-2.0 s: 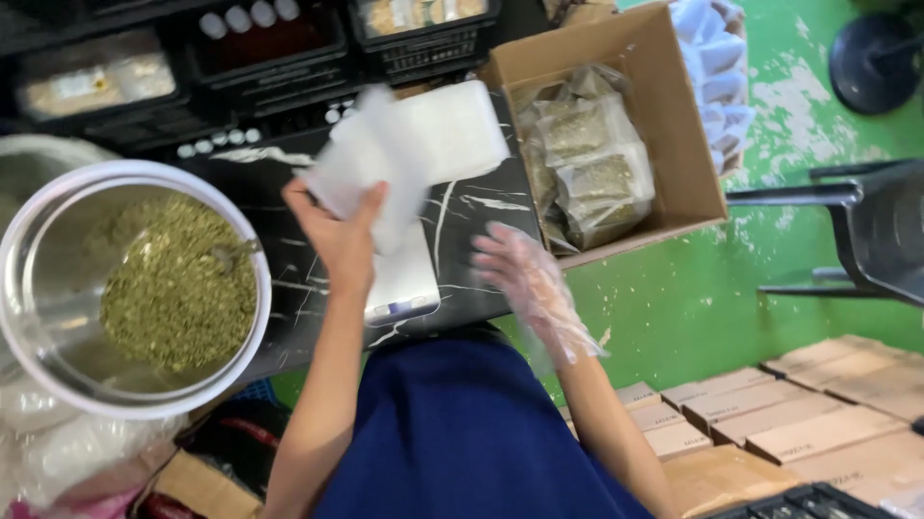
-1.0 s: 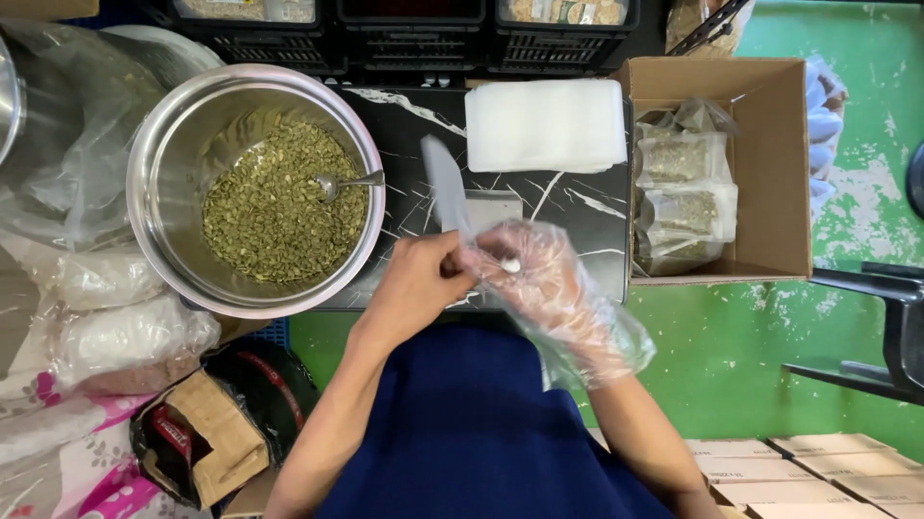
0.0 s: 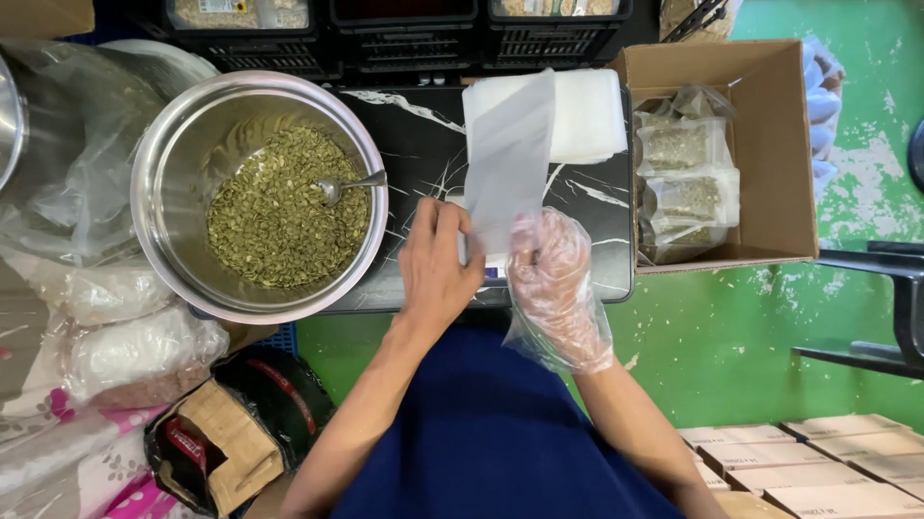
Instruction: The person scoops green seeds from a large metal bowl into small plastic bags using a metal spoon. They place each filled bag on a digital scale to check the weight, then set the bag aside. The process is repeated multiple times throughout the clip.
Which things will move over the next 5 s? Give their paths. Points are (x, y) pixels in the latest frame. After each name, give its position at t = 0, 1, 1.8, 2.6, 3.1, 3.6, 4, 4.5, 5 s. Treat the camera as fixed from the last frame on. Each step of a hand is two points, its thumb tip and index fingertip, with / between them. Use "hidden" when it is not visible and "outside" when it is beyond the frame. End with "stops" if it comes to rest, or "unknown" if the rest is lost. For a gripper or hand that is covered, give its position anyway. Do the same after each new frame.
small translucent plastic pouch: (510, 161) (452, 198) (456, 191) (448, 292) (416, 271) (129, 251) (105, 229) (97, 237) (39, 232)
metal spoon: (349, 185) (349, 185) (349, 185) (349, 185) (349, 185) (311, 189) (307, 171) (314, 198) (257, 208)
left hand: (470, 250)/(463, 234) (387, 203)/(340, 154) (390, 190)/(377, 187) (481, 279)/(513, 219) (425, 292)/(436, 215) (150, 262)/(67, 200) (138, 235)/(50, 184) (128, 237)/(50, 191) (95, 244)/outside
right hand: (525, 216)/(529, 255) (513, 215)/(492, 236) (499, 195)/(515, 242) (476, 258)/(509, 277) (479, 230)/(474, 234) (330, 137)/(353, 152) (325, 167)/(334, 173) (314, 182)/(324, 197) (281, 193)/(278, 200)

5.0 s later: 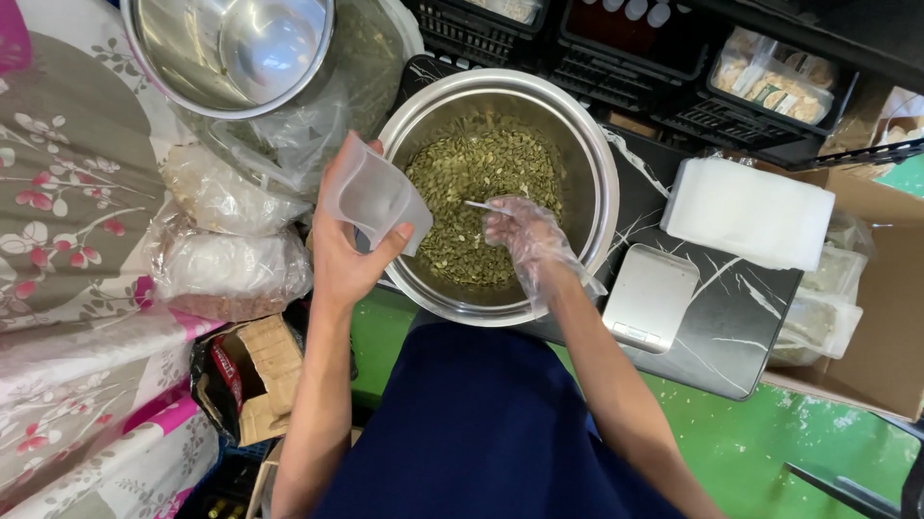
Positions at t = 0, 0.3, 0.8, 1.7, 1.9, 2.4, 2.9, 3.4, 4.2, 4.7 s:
small translucent plastic pouch: (375, 195) (404, 203) (474, 205) (377, 193) (386, 188) (459, 198) (461, 197) (408, 205) (445, 197) (476, 200)
metal spoon: (476, 205) (526, 197) (592, 213) (483, 200) (487, 212) (596, 185) (584, 144) (484, 206) (619, 192) (591, 202)
left hand: (417, 224)/(356, 137) (440, 232)/(391, 152) (497, 246)/(471, 155) (408, 210)/(355, 147) (416, 210)/(361, 142) (481, 227)/(444, 152) (481, 230)/(443, 158) (439, 225)/(382, 161) (470, 218)/(424, 152) (493, 230)/(460, 156)
right hand: (503, 198)/(492, 202) (569, 196)/(553, 199) (665, 216)/(633, 221) (513, 188)/(499, 192) (524, 192)/(509, 203) (638, 178)/(612, 183) (598, 203)/(573, 188) (512, 189)/(498, 192) (720, 175)/(695, 183) (670, 225)/(634, 211)

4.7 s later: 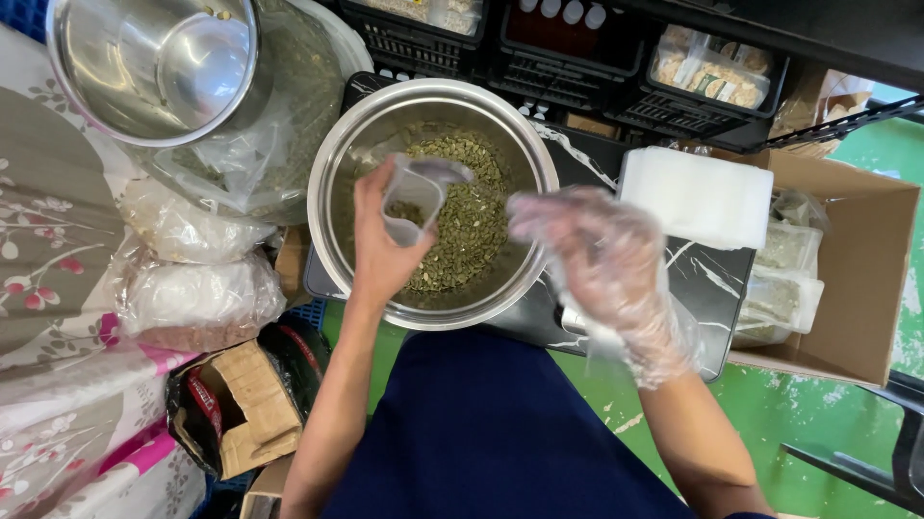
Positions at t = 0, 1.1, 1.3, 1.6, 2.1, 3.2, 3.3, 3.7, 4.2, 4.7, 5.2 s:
small translucent plastic pouch: (411, 202) (322, 210) (334, 204) (388, 202) (434, 196) (328, 192) (342, 189) (441, 206) (362, 203) (334, 222) (381, 212)
metal spoon: (484, 187) (436, 205) (457, 194) (518, 185) (482, 189) (477, 212) (496, 205) (486, 201) (508, 243) (436, 186) (500, 176)
left hand: (432, 230)/(390, 160) (356, 223)/(287, 161) (369, 223)/(306, 161) (405, 234)/(363, 164) (445, 233)/(421, 153) (356, 204)/(318, 150) (371, 208)/(334, 151) (448, 243)/(426, 161) (392, 233)/(340, 166) (364, 238)/(311, 172) (403, 239)/(350, 171)
right hand: (571, 204)/(540, 195) (475, 187)/(456, 194) (511, 171)/(488, 180) (602, 160)/(587, 169) (537, 200)/(514, 204) (519, 185)/(514, 195) (553, 172)/(548, 181) (548, 190)/(523, 202) (519, 210)/(515, 226) (467, 173)/(457, 178) (572, 142)/(541, 156)

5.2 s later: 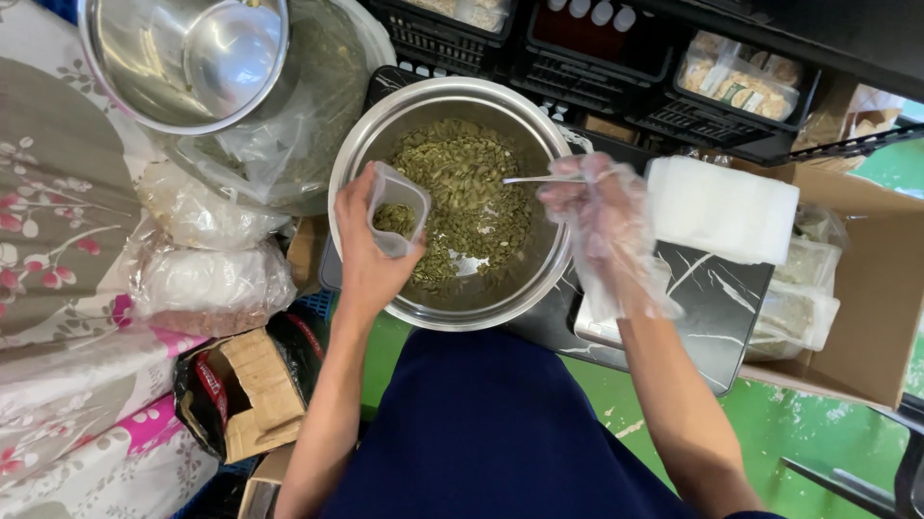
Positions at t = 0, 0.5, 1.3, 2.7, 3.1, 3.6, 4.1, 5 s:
small translucent plastic pouch: (397, 211) (452, 205) (342, 193) (420, 201) (557, 261) (706, 312) stops
metal spoon: (520, 180) (478, 252) (461, 232) (533, 240) (581, 247) stops
left hand: (417, 238)/(368, 167) (467, 237)/(428, 164) (369, 212)/(316, 151) (434, 241)/(417, 146) (558, 301)/(587, 202) (681, 346)/(724, 267) (713, 345)/(675, 247) (677, 375)/(661, 258)
right hand: (596, 149)/(563, 162) (516, 266)/(501, 270) (502, 215)/(482, 220) (566, 241)/(561, 238) (619, 283)/(633, 247) (734, 343)/(751, 311) (782, 337)/(780, 304) (801, 338)/(790, 314)

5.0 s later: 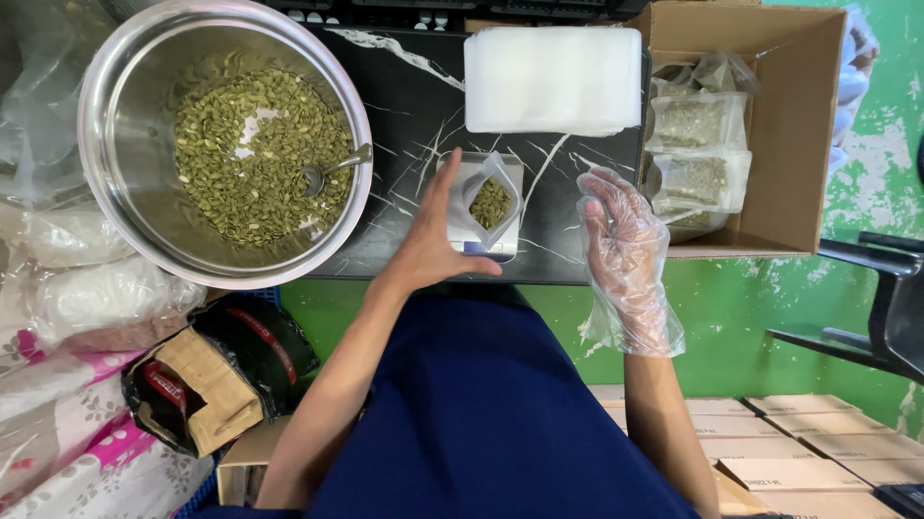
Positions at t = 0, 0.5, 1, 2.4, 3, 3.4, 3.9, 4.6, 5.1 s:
small translucent plastic pouch: (489, 200) (472, 194) (197, 176) (201, 154) (130, 152) (162, 150) (210, 143) (419, 183) (499, 215)
metal spoon: (336, 167) (336, 167) (312, 168) (7, 145) (245, 170) (235, 121) (175, 97) (290, 141) (290, 141)
left hand: (503, 277)/(459, 155) (491, 218)/(466, 167) (259, 200)/(188, 145) (210, 206)/(168, 147) (172, 202)/(110, 155) (189, 200)/(131, 151) (232, 188)/(186, 149) (391, 222)/(398, 147) (478, 257)/(484, 174)
right hand: (583, 203)/(582, 180) (550, 178)/(549, 157) (322, 183)/(324, 159) (99, 191)/(117, 184) (272, 142)/(266, 151) (317, 85)/(300, 95) (218, 151)/(212, 136) (450, 176)/(454, 140) (536, 214)/(530, 189)

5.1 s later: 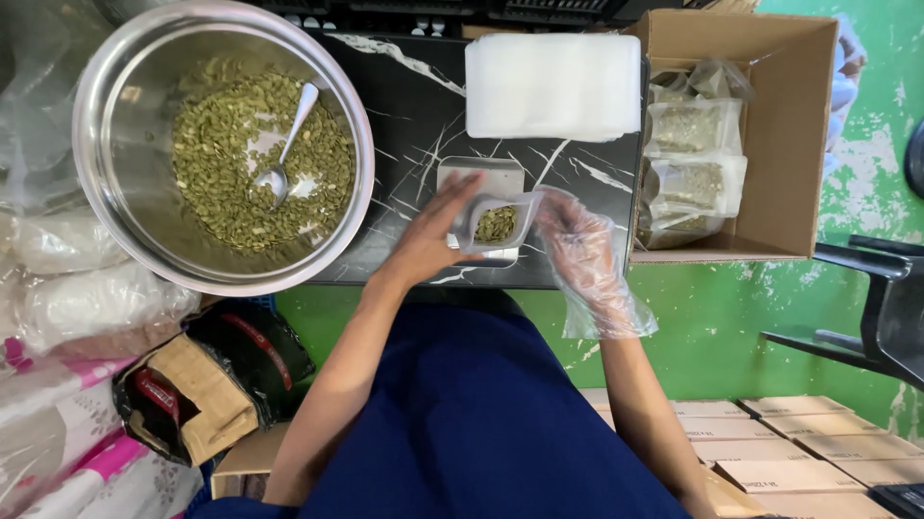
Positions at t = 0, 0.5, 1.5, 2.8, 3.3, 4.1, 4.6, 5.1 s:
small translucent plastic pouch: (498, 221) (498, 223) (495, 223) (496, 221) (474, 227) (110, 239) (75, 231) (120, 191)
metal spoon: (289, 143) (289, 143) (289, 143) (289, 143) (289, 143) (297, 175) (194, 188) (235, 147)
left hand: (478, 263)/(483, 180) (441, 258)/(428, 176) (484, 261)/(482, 182) (475, 257)/(482, 185) (453, 240)/(469, 199) (174, 257)/(115, 239) (147, 249)/(90, 235) (168, 230)/(105, 196)
right hand: (535, 220)/(529, 194) (582, 215)/(569, 192) (594, 220)/(581, 196) (600, 238)/(584, 213) (556, 214)/(542, 186) (337, 144)/(338, 145) (228, 170)/(230, 174) (330, 129)/(323, 146)

